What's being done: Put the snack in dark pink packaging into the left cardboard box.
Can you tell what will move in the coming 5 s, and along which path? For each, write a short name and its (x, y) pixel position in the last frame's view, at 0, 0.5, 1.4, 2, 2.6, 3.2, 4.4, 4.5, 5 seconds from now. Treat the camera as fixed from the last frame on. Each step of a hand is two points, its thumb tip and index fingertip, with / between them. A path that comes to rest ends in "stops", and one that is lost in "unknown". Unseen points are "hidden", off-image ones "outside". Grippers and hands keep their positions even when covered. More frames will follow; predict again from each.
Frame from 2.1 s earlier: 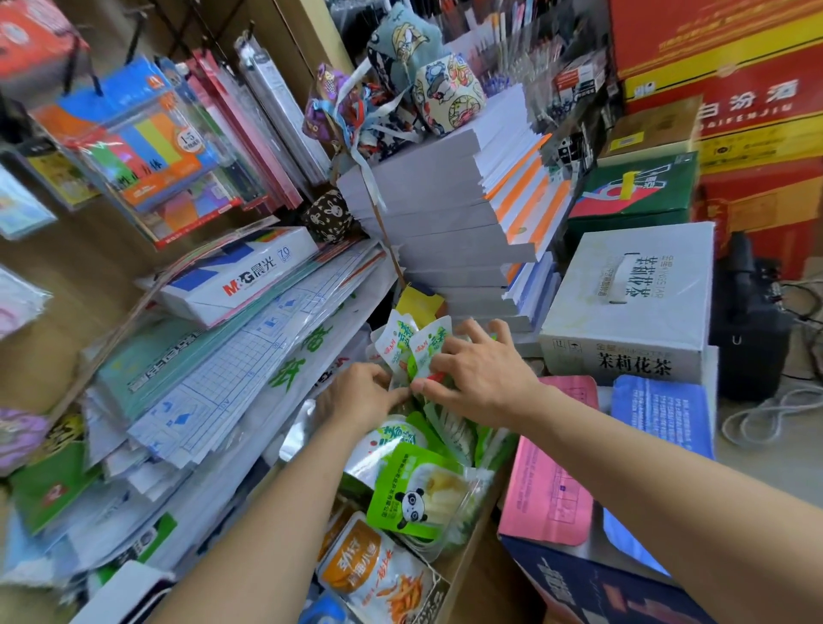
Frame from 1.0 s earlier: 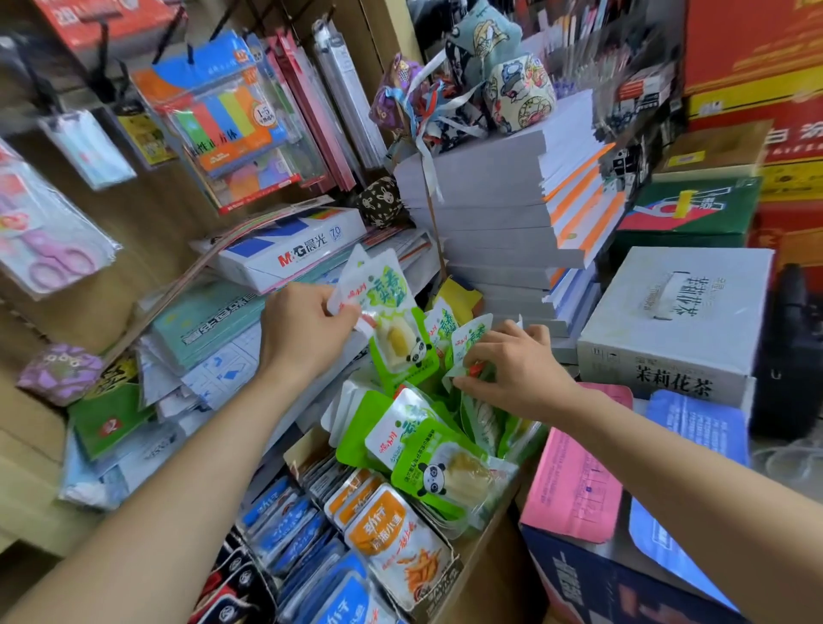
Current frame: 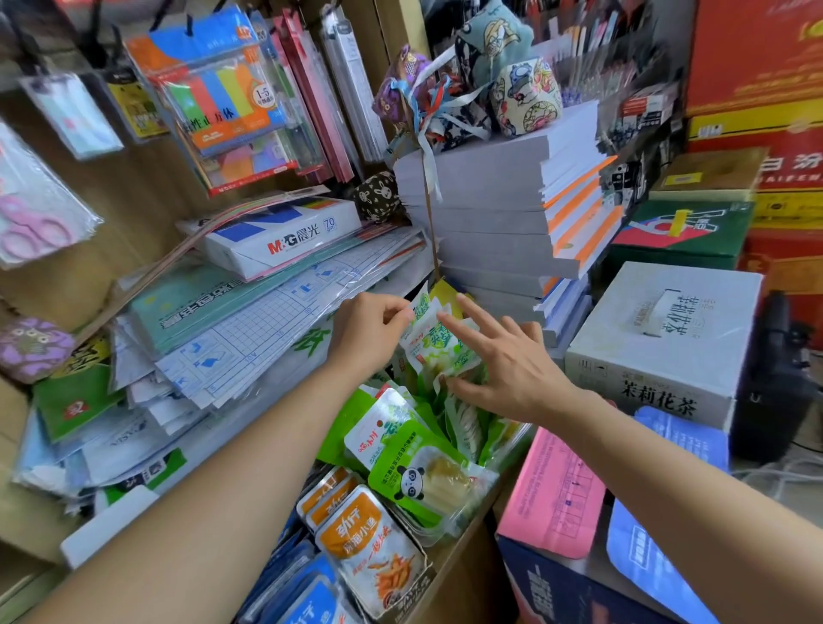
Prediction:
white and green bamboo shoot packet: hidden hidden (344, 390) (344, 390) (350, 409) (345, 401) (331, 414) (339, 411) (342, 404)
left hand: (412, 308)/(411, 308) (426, 318)/(425, 324) (340, 435)/(332, 416) (351, 424)/(355, 412) (337, 430)/(317, 411) (319, 405)/(315, 428) (337, 414)/(355, 413) (311, 401)/(313, 387) (337, 440)/(369, 430)
right hand: (449, 378)/(442, 308) (447, 356)/(468, 355) (398, 451)/(400, 362) (396, 456)/(374, 372) (408, 447)/(400, 414) (418, 444)/(412, 414) (412, 456)/(380, 405) (411, 455)/(391, 414) (407, 456)/(373, 392)

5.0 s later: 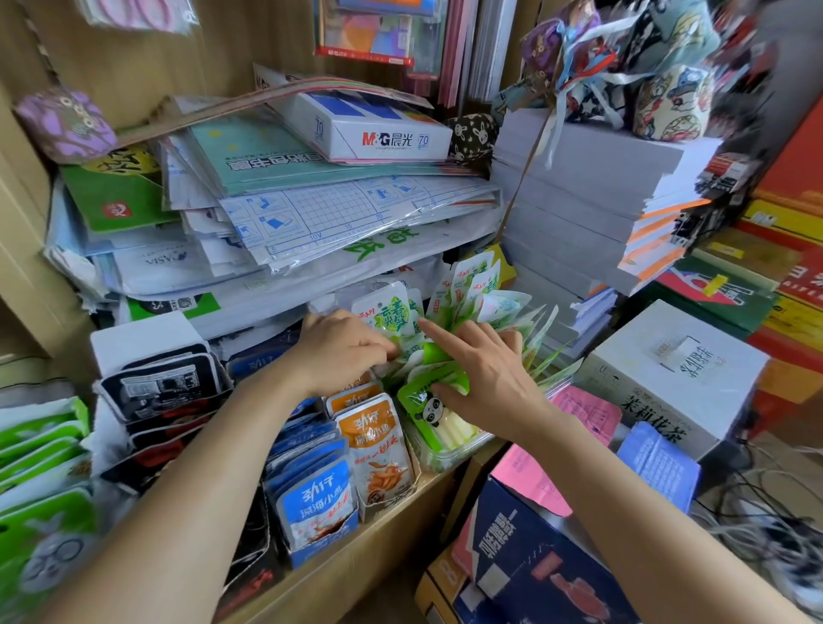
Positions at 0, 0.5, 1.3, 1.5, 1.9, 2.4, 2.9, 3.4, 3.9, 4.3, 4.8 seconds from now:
white and green bamboo shoot packet: (387, 318) (387, 318) (401, 316) (404, 315) (413, 318) (406, 308) (398, 316) (403, 310) (395, 310) stops
left hand: (384, 345)/(404, 350) (383, 335)/(399, 330) (399, 339)/(396, 330) (404, 327)/(398, 325) (398, 294)/(401, 292) (394, 263)/(401, 261) (382, 268)/(380, 272) (393, 318)/(401, 312) (460, 409)/(471, 334) (458, 396)/(441, 330) (501, 354)/(496, 334)
right hand: (433, 386)/(425, 317) (434, 390)/(424, 351) (439, 397)/(434, 359) (439, 398)/(434, 360) (443, 400)/(440, 370) (455, 358)/(461, 325) (433, 343)/(425, 302) (418, 343)/(418, 317) (530, 366)/(544, 324) (537, 382)/(555, 333) (516, 370)/(562, 307)

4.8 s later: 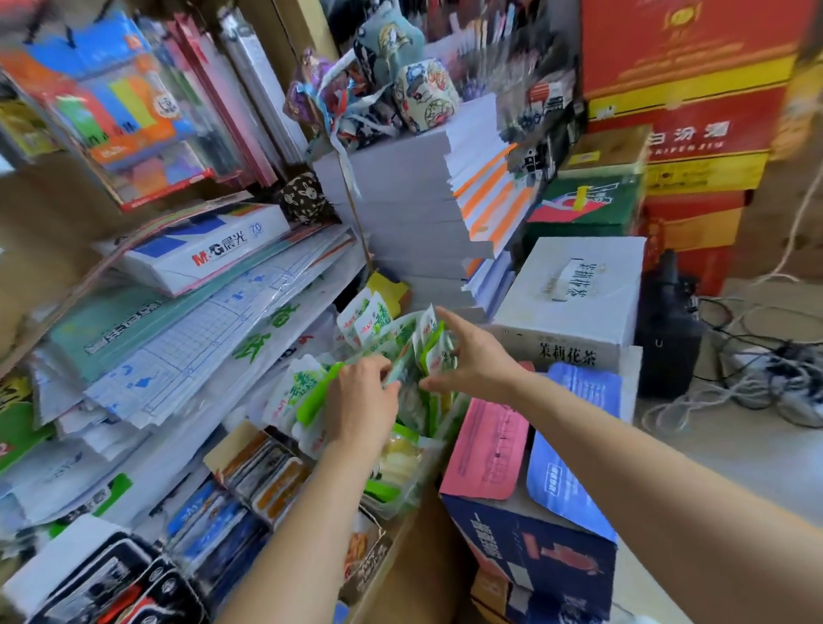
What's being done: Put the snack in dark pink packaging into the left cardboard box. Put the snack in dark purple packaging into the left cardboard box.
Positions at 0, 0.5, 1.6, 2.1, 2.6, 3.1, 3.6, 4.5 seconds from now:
green-edged clear snack packet with red logo: (404, 363) (397, 343) (381, 354) (378, 270) (467, 327) (459, 299) (456, 335) (439, 345)
left hand: (401, 376)/(391, 361) (401, 347)/(394, 369) (340, 332)/(342, 334) (320, 250)/(329, 255) (439, 368)/(442, 362) (376, 326)/(372, 335) (404, 317)/(400, 321) (377, 323)/(373, 332)
right hand: (422, 382)/(437, 303) (434, 364)/(433, 294) (421, 367)/(401, 326) (439, 268)/(427, 293) (473, 305)/(466, 297) (464, 283)/(462, 272) (453, 327)/(465, 291) (434, 368)/(431, 311)

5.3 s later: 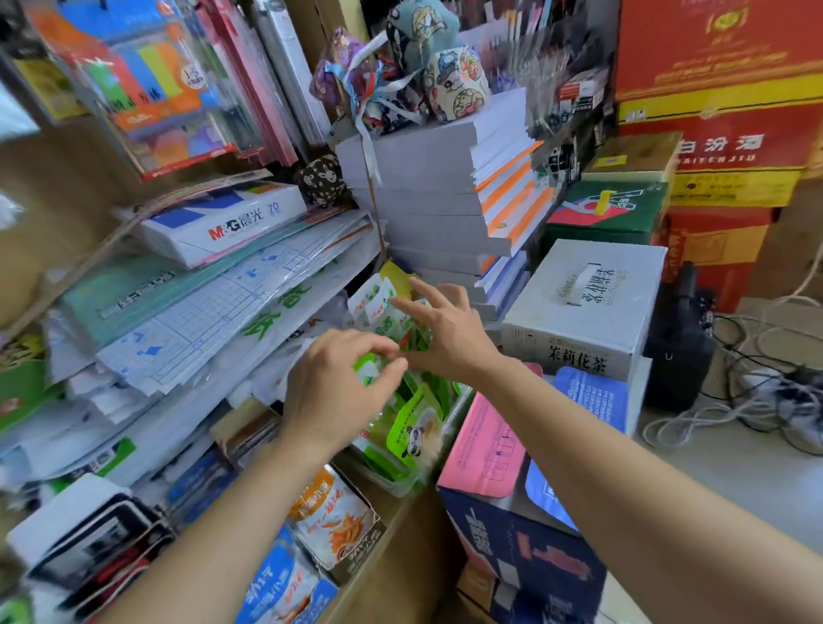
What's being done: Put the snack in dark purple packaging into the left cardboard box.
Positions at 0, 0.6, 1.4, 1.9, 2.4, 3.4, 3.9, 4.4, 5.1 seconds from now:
green panda bamboo shoot packet: (415, 428) (415, 428) (415, 428) (415, 428) (415, 428) (415, 428) (415, 428) (415, 428) (379, 408)
left hand: (401, 357)/(394, 349) (395, 418)/(371, 347) (377, 437)/(365, 387) (376, 437)/(360, 381) (377, 433)/(361, 378) (380, 426)/(360, 352) (387, 445)/(370, 409) (366, 436)/(371, 409) (341, 423)/(328, 390)
right hand: (390, 353)/(392, 296) (400, 351)/(379, 312) (375, 332)/(374, 329) (417, 271)/(423, 274) (429, 299)/(418, 288) (418, 313)/(411, 269) (450, 376)/(448, 336) (454, 371)/(451, 346) (439, 385)/(438, 354)

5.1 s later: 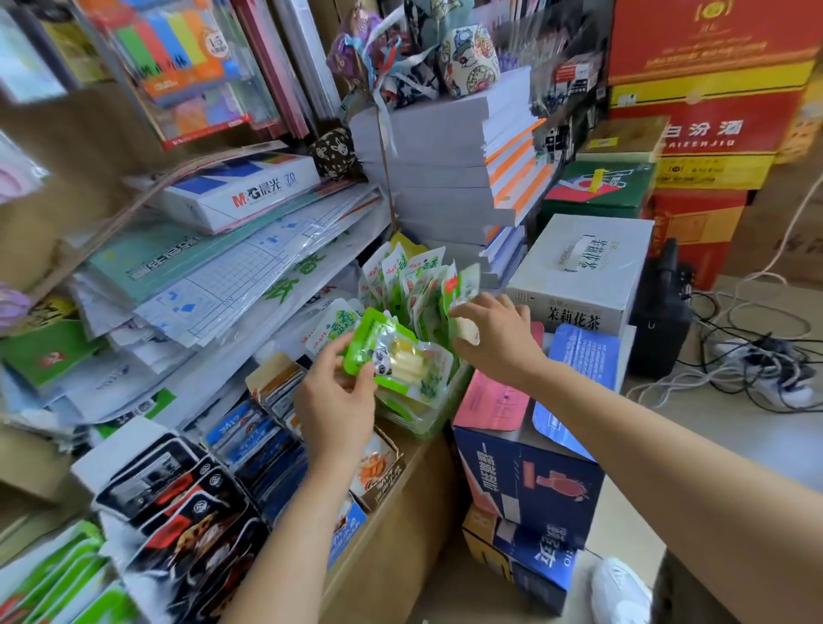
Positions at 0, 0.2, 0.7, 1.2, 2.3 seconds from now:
green panda bamboo shoot packet: (399, 358) (381, 335) (401, 313) (406, 344) (396, 363)
left hand: (369, 366)/(358, 337) (347, 356)/(328, 339) (403, 371)/(379, 338) (370, 376)/(359, 343) (352, 372)/(348, 345)
right hand: (452, 339)/(450, 312) (438, 326)/(455, 317) (435, 302)/(449, 282) (424, 331)/(408, 316) (394, 385)/(426, 395)

